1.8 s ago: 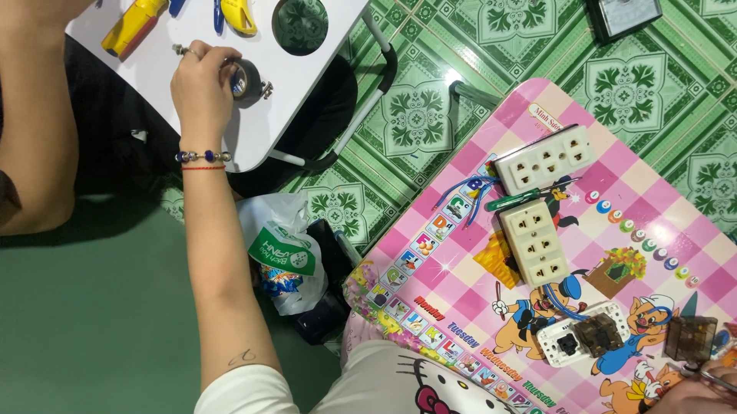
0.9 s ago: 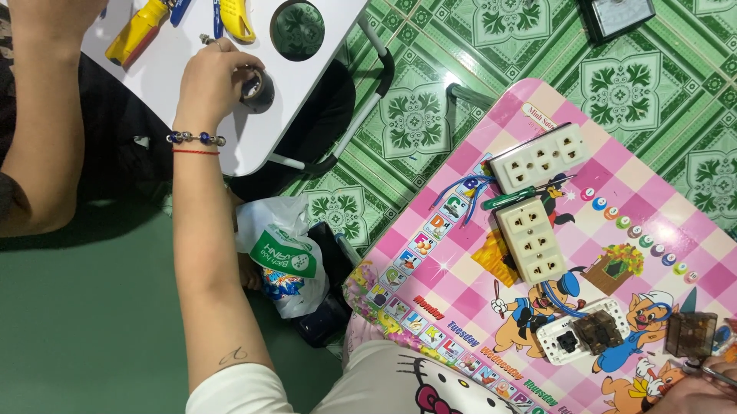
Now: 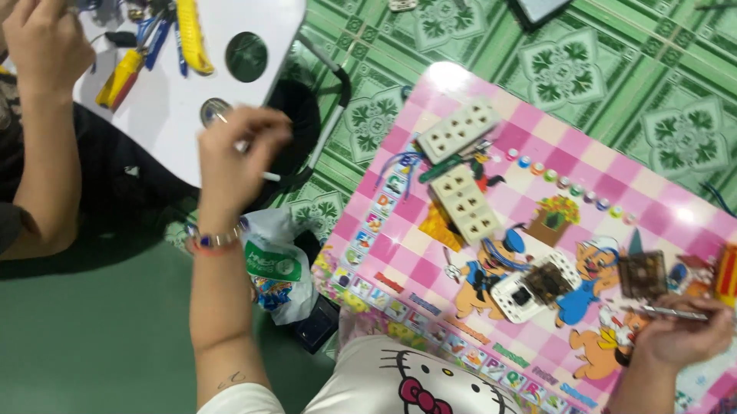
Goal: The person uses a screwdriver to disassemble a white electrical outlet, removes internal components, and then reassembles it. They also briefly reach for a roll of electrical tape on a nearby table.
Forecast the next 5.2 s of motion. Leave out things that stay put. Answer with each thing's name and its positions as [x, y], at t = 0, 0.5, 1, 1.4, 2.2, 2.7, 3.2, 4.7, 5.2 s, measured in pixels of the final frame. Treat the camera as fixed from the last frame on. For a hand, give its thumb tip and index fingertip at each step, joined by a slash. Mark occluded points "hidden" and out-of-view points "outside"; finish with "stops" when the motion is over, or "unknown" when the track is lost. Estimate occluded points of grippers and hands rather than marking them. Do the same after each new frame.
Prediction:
grey metal screwdriver shaft: [674, 312] [736, 341] outside [669, 401] [618, 365] [618, 369] [710, 353] [698, 353] [633, 308]
white outlet faceplate with brown socket module: [536, 287] [536, 287] [536, 287] [536, 287] [536, 287] [536, 287] [553, 311] [542, 326] [532, 295]
left hand: [281, 138]/[282, 128] [552, 356]/[558, 337] [585, 364]/[586, 339] [585, 344]/[581, 330] [580, 333]/[570, 319] [587, 374]/[582, 346] [549, 358]/[594, 328] [541, 340]/[560, 341] [535, 325]/[570, 315]
right hand: [728, 315]/[701, 311] outside/[714, 330] [682, 372]/[634, 354] [616, 365]/[611, 354] [585, 343]/[592, 339] [589, 355]/[595, 351] [639, 337]/[644, 332] [623, 341]/[634, 336] [602, 326]/[604, 319]

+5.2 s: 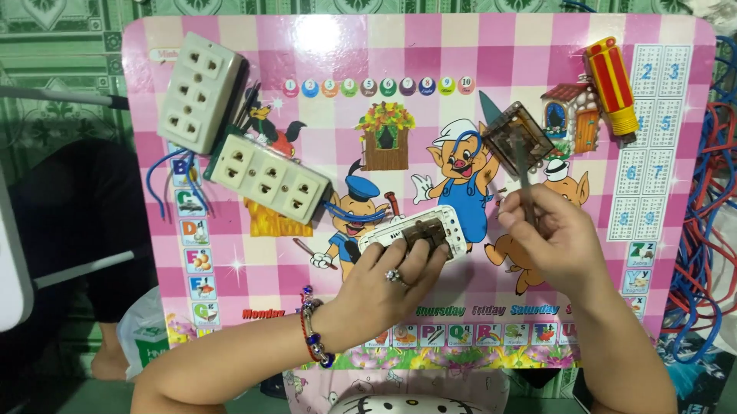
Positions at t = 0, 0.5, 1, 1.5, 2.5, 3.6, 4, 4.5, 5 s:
grey metal screwdriver shaft: [525, 184] [479, 195] [500, 219] [463, 230] [435, 236] [468, 245] [467, 251] [479, 262] [487, 256]
white outlet faceplate with brown socket module: [415, 238] [412, 250] [412, 250] [412, 250] [403, 271] [430, 282] [431, 286] [435, 288] [438, 284]
cream three-socket outlet with blue wires: [269, 178] [269, 178] [294, 193] [307, 194] [310, 205] [324, 217] [330, 222] stops
left hand: [423, 273]/[444, 243] [370, 227]/[370, 215] [386, 239]/[387, 236] [408, 240]/[411, 233] [402, 246]/[404, 238] [407, 288]/[405, 283] [412, 299]/[404, 292] [423, 295]/[410, 291] [419, 281]/[406, 280]
right hand: [507, 223]/[506, 214] [485, 216]/[483, 207] [499, 250]/[493, 254] [477, 274]/[478, 254] [442, 275]/[442, 245] [448, 273]/[458, 261] [447, 277]/[457, 267] [439, 284]/[464, 284] [437, 283]/[472, 284]

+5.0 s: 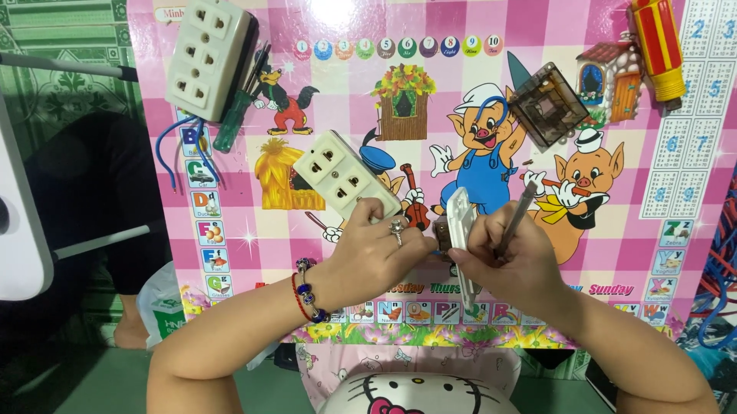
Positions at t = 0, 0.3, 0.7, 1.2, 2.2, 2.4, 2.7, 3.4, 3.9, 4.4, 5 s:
grey metal screwdriver shaft: [515, 221] [496, 231] [518, 220] [517, 222] [522, 210] [523, 208] [523, 206] [514, 213] [506, 224] [508, 222] [512, 222]
left hand: [440, 245]/[426, 245] [438, 248]/[428, 242] [428, 250]/[418, 255] [430, 250]/[425, 251] [420, 235]/[410, 239] [414, 226]/[404, 238] [418, 227]/[410, 236] [418, 231]/[417, 228] [422, 238]/[418, 235] [430, 255]/[410, 246] [449, 310]/[441, 250]
right hand: [458, 249]/[497, 251] [450, 266]/[491, 256] [454, 262]/[492, 256] [453, 261]/[492, 254] [456, 258]/[494, 252] [456, 257]/[494, 252] [458, 256]/[493, 251] [457, 261]/[490, 253] [457, 262]/[486, 259] [454, 263]/[486, 258] [455, 275]/[488, 258]

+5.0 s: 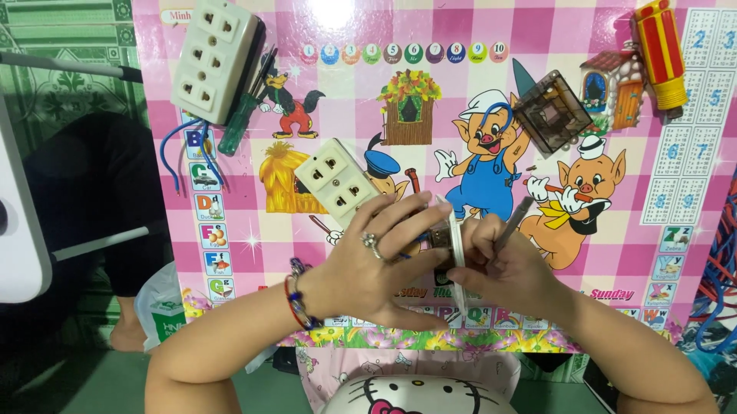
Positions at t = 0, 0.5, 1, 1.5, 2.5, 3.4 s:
grey metal screwdriver shaft: [512, 224] [557, 208] [525, 158] [514, 156] [475, 170] [473, 196]
white outlet faceplate with brown socket module: [454, 255] [449, 260] [452, 261] [452, 260] [430, 226] [403, 218]
cream three-socket outlet with blue wires: [346, 189] [346, 189] [346, 189] [346, 189] [319, 138] [336, 93]
left hand: [451, 312]/[443, 252] [452, 307]/[457, 210] [453, 309]/[460, 208] [453, 307]/[447, 223] [403, 283]/[435, 226] [369, 223]/[398, 157]
right hand: [455, 276]/[488, 260] [534, 206]/[509, 223] [514, 186]/[535, 172] [514, 182]/[520, 172] [460, 216]/[457, 208] [451, 226]/[448, 222]

